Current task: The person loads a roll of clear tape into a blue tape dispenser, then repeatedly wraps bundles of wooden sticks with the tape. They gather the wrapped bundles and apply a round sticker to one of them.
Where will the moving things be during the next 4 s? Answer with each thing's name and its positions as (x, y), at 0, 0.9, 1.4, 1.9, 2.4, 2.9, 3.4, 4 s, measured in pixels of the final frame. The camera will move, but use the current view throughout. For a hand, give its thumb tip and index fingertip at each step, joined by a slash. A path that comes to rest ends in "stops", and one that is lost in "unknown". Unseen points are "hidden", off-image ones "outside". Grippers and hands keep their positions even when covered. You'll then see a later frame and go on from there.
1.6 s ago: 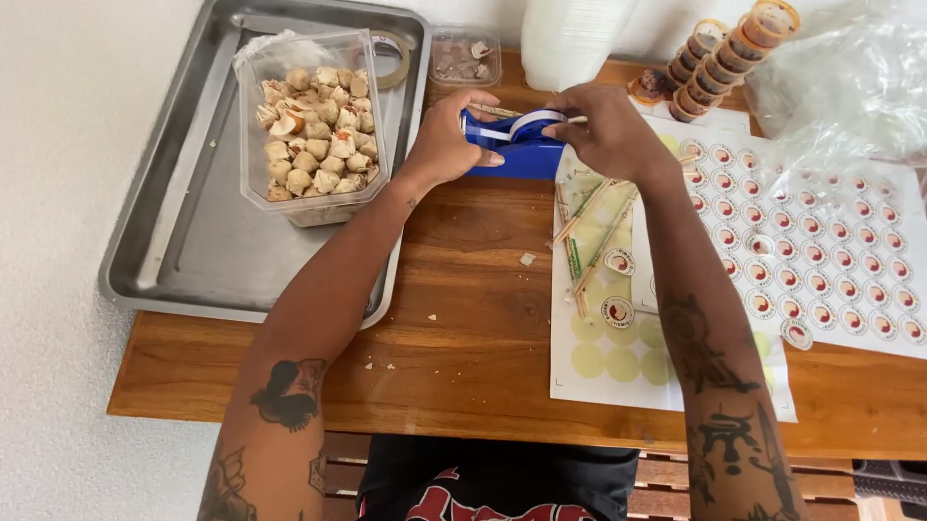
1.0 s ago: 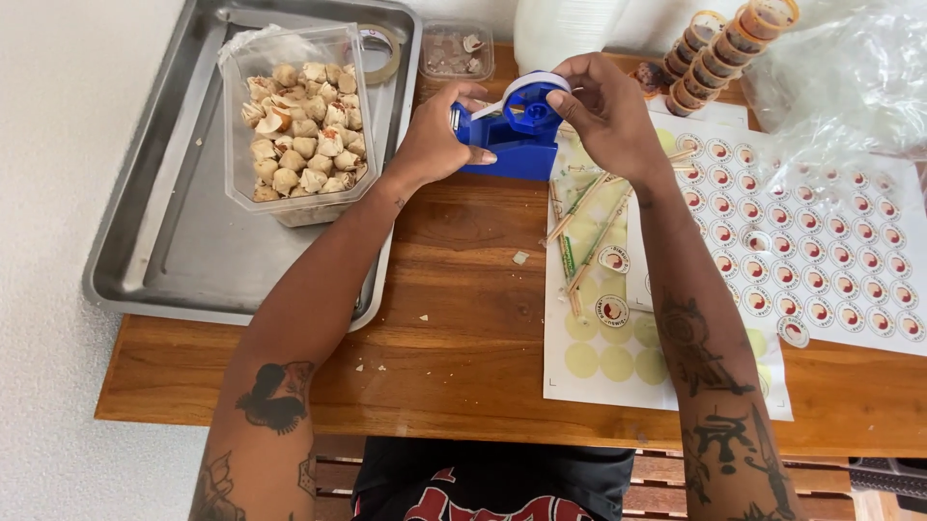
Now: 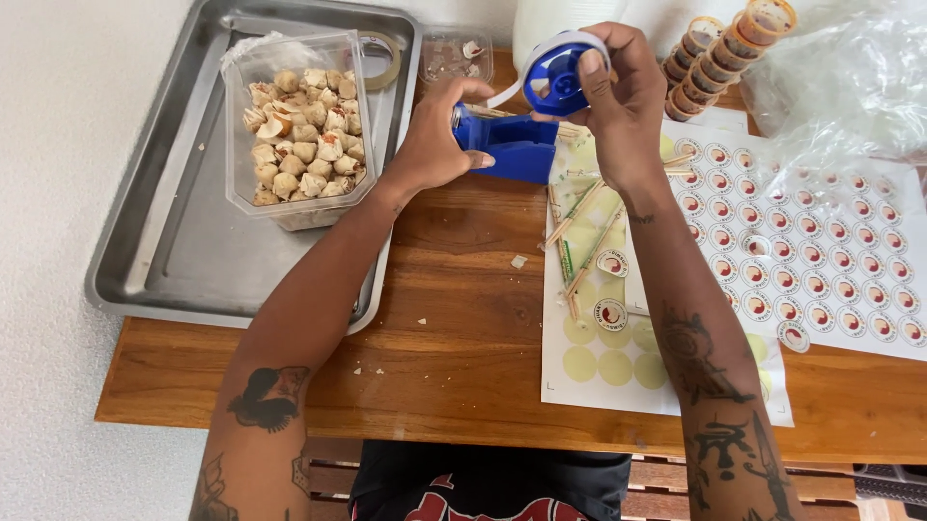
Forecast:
blue plastic spool hub: (562, 81) (525, 107) (520, 111) (506, 101) (514, 98) (518, 90) (531, 80) (479, 104)
used-up white tape core: (565, 69) (526, 91) (520, 96) (508, 87) (515, 89) (520, 85) (535, 86) (559, 111)
left hand: (495, 160)/(492, 97) (513, 110)/(496, 74) (506, 100)/(496, 97) (488, 86)/(476, 77) (500, 99)/(488, 89) (506, 101)/(494, 109) (500, 93)/(484, 68) (480, 86)/(486, 80)
right hand: (586, 58)/(582, 44) (533, 96)/(541, 64) (535, 92)/(548, 78) (525, 92)/(536, 83) (530, 95)/(537, 80) (539, 90)/(550, 85) (555, 78)/(559, 73) (545, 82)/(553, 78)

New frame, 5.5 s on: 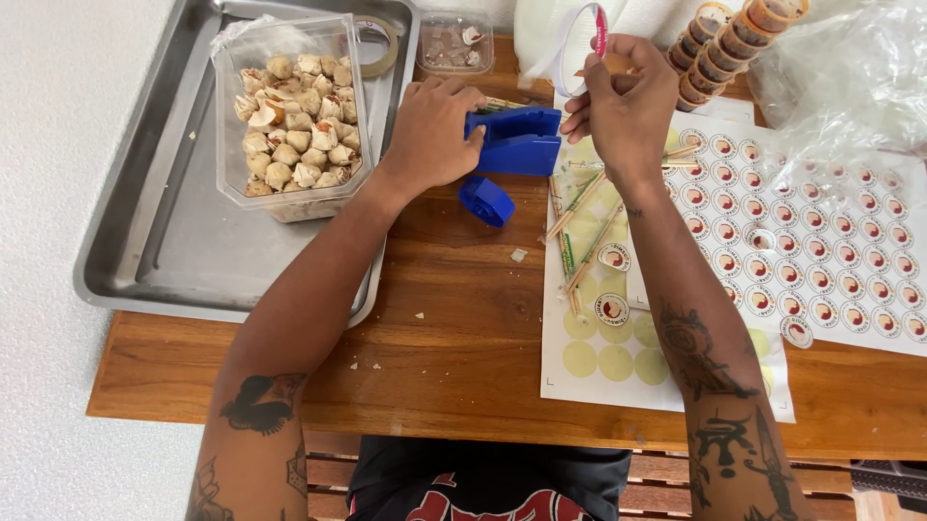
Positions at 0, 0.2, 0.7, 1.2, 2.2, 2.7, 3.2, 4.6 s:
used-up white tape core: (582, 51) (565, 51) (571, 52) (614, 42) (531, 129) hidden hidden (900, 314)
roll of clear tape: (371, 48) (371, 48) (371, 48) (371, 48) (371, 48) (371, 48) (365, 39) (590, 97)
left hand: (484, 127)/(483, 106) (493, 114)/(493, 85) (493, 76)/(494, 77) (451, 40)/(456, 46) (529, 117)/(521, 109) (443, 68)/(455, 73) (366, 93)/(402, 83) (492, 224)/(522, 162)
right hand: (590, 55)/(590, 57) (584, 53)/(585, 54) (588, 55)/(586, 59) (617, 39)/(608, 75) (562, 122)/(550, 113) unknown

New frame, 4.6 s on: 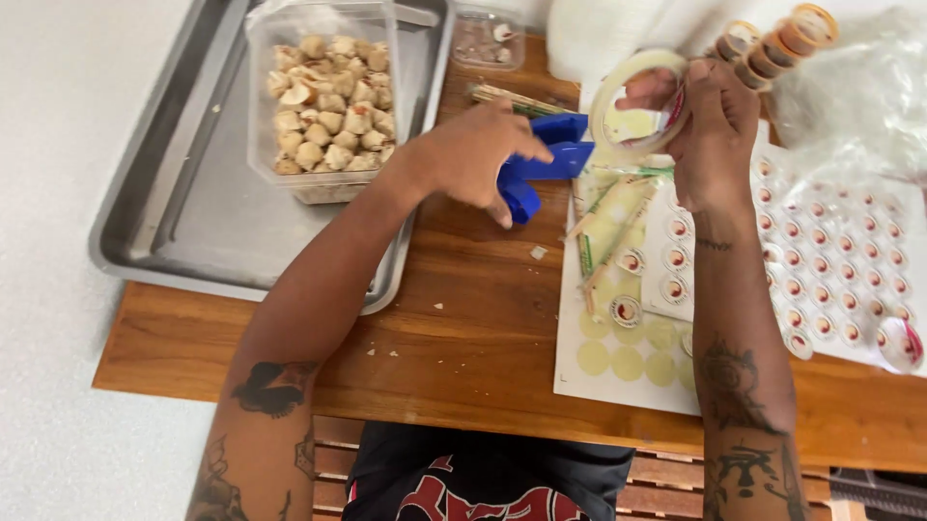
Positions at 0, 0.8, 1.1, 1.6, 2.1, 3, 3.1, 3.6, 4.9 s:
blue plastic spool hub: (519, 200) (583, 167) (580, 165) (575, 163) (571, 135) (579, 136) (580, 138) (581, 133) (607, 129)
roll of clear tape: (640, 104) (617, 133) (611, 138) (598, 136) (590, 119) (594, 125) (595, 126) (596, 117) (614, 119)
left hand: (511, 223)/(545, 163) (595, 174)/(588, 146) (599, 150)/(592, 135) (595, 165)/(580, 142) (589, 128)/(582, 87) (575, 121)/(577, 98) (573, 122)/(576, 100) (562, 113)/(567, 91) (604, 166)/(593, 95)
right hand: (692, 59)/(663, 89) (639, 100)/(604, 118) (629, 112)/(606, 94) (672, 101)/(672, 90) (600, 127)/(585, 117) (607, 123)/(596, 114) (604, 126)/(595, 116) (607, 131)/(597, 116) (641, 116)/(640, 115)

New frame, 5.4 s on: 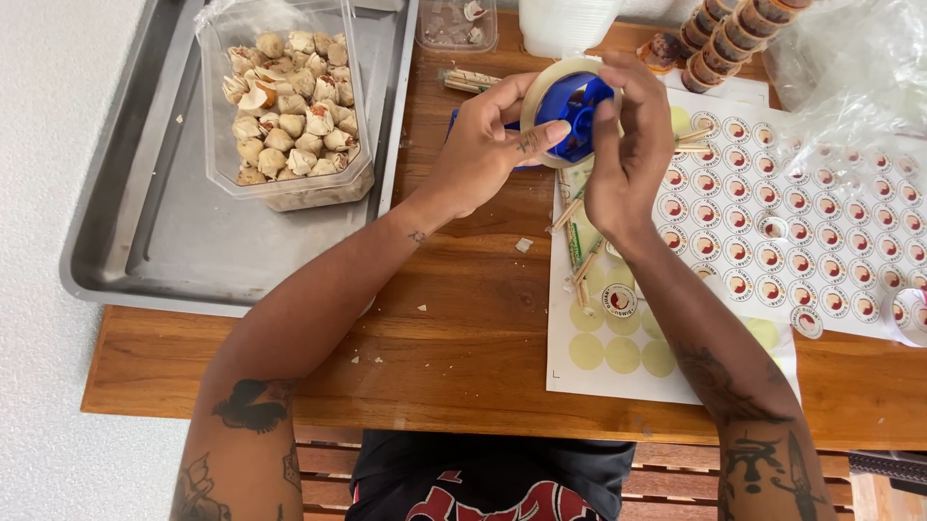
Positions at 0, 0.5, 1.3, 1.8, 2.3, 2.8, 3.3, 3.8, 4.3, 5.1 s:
blue plastic spool hub: (574, 117) (570, 107) (585, 108) (577, 126) (571, 123) (545, 157) (555, 157) (553, 159) (559, 154) (544, 145)
roll of clear tape: (566, 110) (564, 101) (571, 102) (570, 114) (557, 120) (532, 142) (543, 139) (542, 143) (545, 138) (539, 142)
left hand: (565, 129)/(566, 80) (548, 106)/(557, 82) (576, 133)/(567, 94) (550, 124)/(566, 131) (531, 100)/(545, 99) (519, 95)/(562, 91) (529, 109)/(572, 109) (530, 117)/(565, 112) (531, 113)/(568, 110) (508, 92)/(557, 90)
right hand: (600, 108)/(601, 73) (539, 130)/(558, 79) (569, 124)/(596, 48) (563, 128)/(593, 84) (538, 147)/(581, 73) (520, 192)/(553, 120) (536, 174)/(557, 131) (549, 171)/(562, 137) (539, 177)/(549, 144) (594, 134)/(591, 103)

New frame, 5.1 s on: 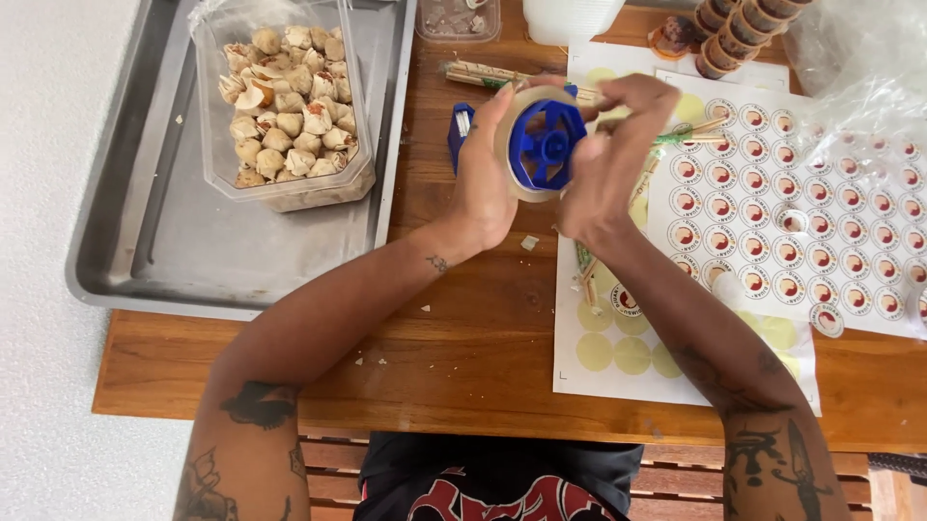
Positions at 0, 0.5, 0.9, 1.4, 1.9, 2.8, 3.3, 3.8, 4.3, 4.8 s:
blue tape dispenser: (462, 133) (462, 133) (462, 133) (462, 133) (462, 133) (462, 133) (462, 133) (462, 133) (514, 148) (510, 148)
blue plastic spool hub: (546, 145) (557, 100) (474, 134) (484, 145) (470, 155) (472, 147) (477, 134) (582, 51) (564, 86) (551, 119)
roll of clear tape: (540, 142) (560, 88) (482, 122) (493, 136) (479, 149) (480, 138) (484, 124) (588, 40) (566, 77) (552, 108)
left hand: (508, 90)/(560, 86) (476, 76)/(523, 52) (390, 47)/(448, 104) (405, 48)/(470, 119) (406, 43)/(458, 112) (408, 40)/(432, 98) (431, 46)/(440, 89) (502, 86)/(501, 52) (458, 143)/(476, 67) (459, 145)/(482, 73)
right hand: (598, 134)/(595, 100) (611, 92)/(602, 86) (489, 169)/(513, 132) (503, 181)/(528, 149) (479, 189)/(509, 156) (478, 184)/(498, 159) (483, 173)/(507, 130) (584, 74)/(610, 26) (580, 96)/(583, 68) (566, 118)/(570, 76)

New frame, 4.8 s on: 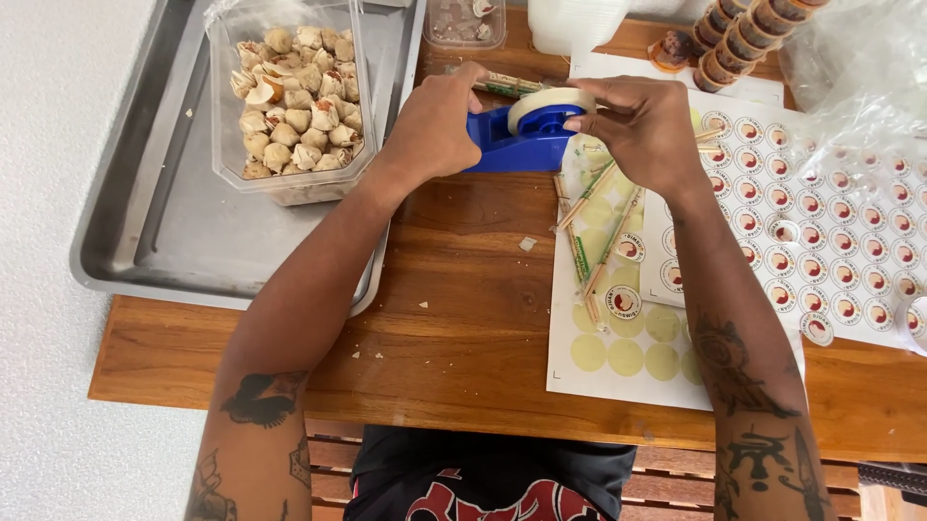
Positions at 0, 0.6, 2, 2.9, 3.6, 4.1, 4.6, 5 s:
blue tape dispenser: (510, 145) (505, 149) (514, 141) (542, 115) (541, 122) (544, 130) stops
blue plastic spool hub: (550, 122) (541, 130) (545, 124) (584, 96) (582, 102) (581, 110) stops
roll of clear tape: (552, 111) (541, 120) (545, 115) (584, 87) (582, 95) (581, 102) stops
left hand: (461, 146)/(485, 76) (530, 96)/(519, 86) (503, 89)/(485, 105) (441, 74)/(447, 65) (460, 65)/(454, 58) (481, 47)/(467, 105) (480, 87)/(469, 116) (478, 91)/(474, 120)
right hand: (566, 122)/(569, 81) (547, 156)/(544, 92) (546, 153)/(552, 103) (582, 121)/(595, 74) (579, 130)/(595, 97) (582, 139)/(595, 99) stops

